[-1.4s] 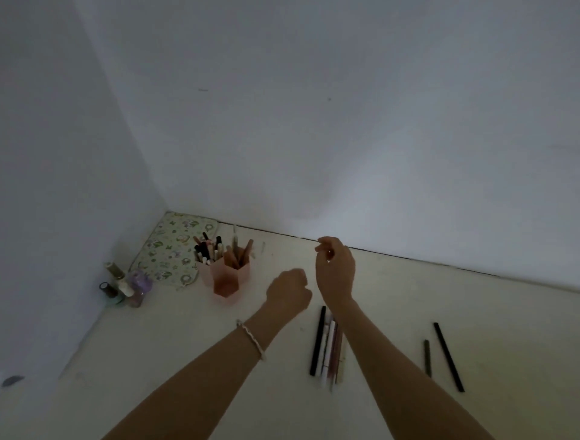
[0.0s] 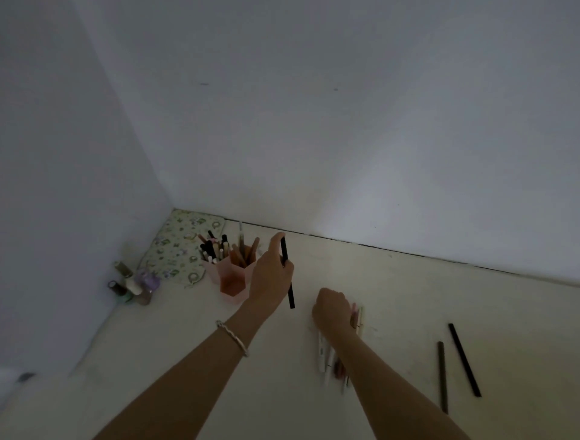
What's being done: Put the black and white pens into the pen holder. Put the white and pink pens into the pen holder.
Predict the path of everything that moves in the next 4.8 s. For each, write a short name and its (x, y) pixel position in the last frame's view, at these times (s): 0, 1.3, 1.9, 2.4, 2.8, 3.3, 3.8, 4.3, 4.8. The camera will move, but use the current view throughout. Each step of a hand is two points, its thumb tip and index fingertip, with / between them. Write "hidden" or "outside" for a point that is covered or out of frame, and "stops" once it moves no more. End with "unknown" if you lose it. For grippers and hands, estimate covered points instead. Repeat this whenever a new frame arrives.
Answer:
thick black pen: (287, 272) (253, 250) stops
white pen: (322, 349) (251, 245) hidden hidden hidden hidden hidden hidden hidden
slim white pen: (329, 363) (329, 363) (329, 363) (319, 312) (313, 282) (254, 217) hidden hidden hidden
pale lilac pen: hidden hidden hidden (346, 332) (346, 332) (312, 306) (258, 222) hidden hidden
left hand: (287, 261)/(281, 233) (225, 212)/(228, 193) (288, 256)/(293, 248) (341, 328)/(337, 317) (315, 280)/(312, 264) (261, 219)/(260, 202) (237, 224)/(237, 219) (224, 218)/(230, 200) (355, 309)/(347, 310)
right hand: (322, 303)/(321, 307) (272, 223)/(268, 217) (318, 237)/(311, 230) (382, 284)/(370, 282) (357, 298)/(356, 303) (314, 280)/(318, 288) (290, 213)/(293, 204) (267, 245)/(266, 229) (392, 279)/(384, 264)

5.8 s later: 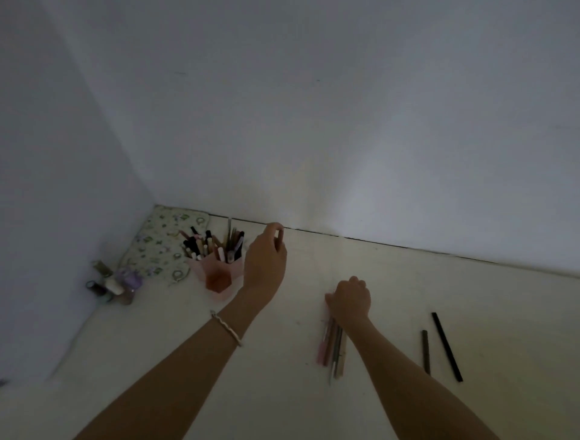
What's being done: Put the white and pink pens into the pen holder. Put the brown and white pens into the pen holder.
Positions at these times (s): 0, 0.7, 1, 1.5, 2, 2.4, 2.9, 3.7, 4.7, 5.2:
pink and silver pen: (324, 337) (258, 234) (236, 236) (235, 244) (235, 251) stops
reddish-brown pen: (329, 343) (329, 343) (329, 343) (329, 343) (333, 355) (324, 288) (292, 258) hidden hidden hidden
cream white pen: (342, 351) (342, 351) (342, 351) (342, 351) (342, 351) (342, 351) (317, 313) (251, 211) hidden hidden
silver pen: (335, 349) (335, 349) (335, 349) (335, 349) (335, 349) (335, 349) (335, 349) (335, 349) (317, 366) (317, 273)
left hand: (280, 242)/(282, 229) (222, 226)/(221, 231) (207, 208)/(211, 198) (271, 237)/(277, 227) (336, 308)/(334, 305) (324, 271)/(321, 255) (291, 242)/(293, 225) (211, 199)/(213, 189) (330, 319)/(323, 301) (316, 259)/(318, 232)
right hand: (332, 290)/(340, 295) (285, 210)/(286, 200) (260, 214)/(258, 209) (307, 240)/(300, 217) (387, 286)/(378, 272) (366, 298)/(364, 297) (345, 297)/(346, 297) (292, 199)/(299, 187) (376, 269)/(365, 254) (348, 296)/(349, 286)

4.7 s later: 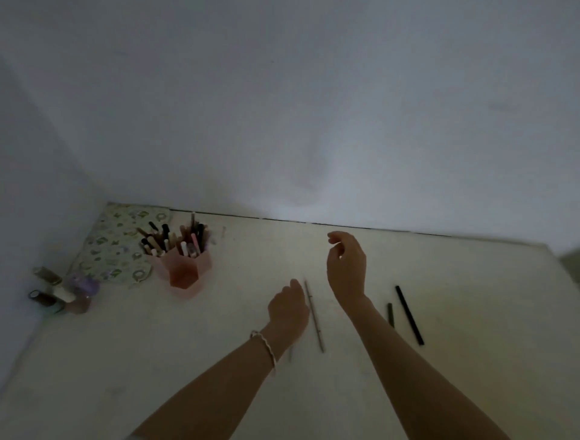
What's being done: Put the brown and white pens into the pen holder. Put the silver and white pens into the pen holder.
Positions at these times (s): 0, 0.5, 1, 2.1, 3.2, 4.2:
silver pen: (291, 349) (285, 257) (159, 186) hidden hidden hidden
thin off-white pen: (314, 316) (314, 316) (247, 239) hidden hidden hidden
dark olive pen: (391, 316) (391, 316) (391, 316) (391, 316) (381, 314) (170, 191)
long black pen: (410, 315) (410, 315) (410, 315) (410, 315) (410, 315) (262, 212)
left hand: (302, 303)/(294, 286) (284, 245)/(284, 218) (167, 184)/(149, 153) (180, 198)/(182, 181) (374, 329)/(378, 316) (163, 171)/(155, 154)
right hand: (342, 250)/(330, 236) (318, 279)/(319, 269) (263, 222)/(262, 200) (233, 227)/(232, 201) (409, 293)/(404, 277) (266, 206)/(268, 176)

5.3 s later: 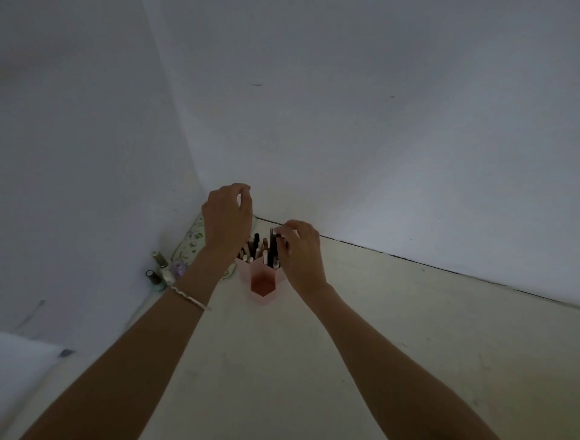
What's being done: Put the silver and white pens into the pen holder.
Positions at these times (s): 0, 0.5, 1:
pink pen holder: (262, 279) (263, 277) (267, 243)
left hand: (241, 190)/(247, 186) (257, 257)/(243, 241) (267, 221)/(255, 212)
right hand: (280, 239)/(277, 229) (275, 271)/(294, 241) (283, 239)/(279, 245)

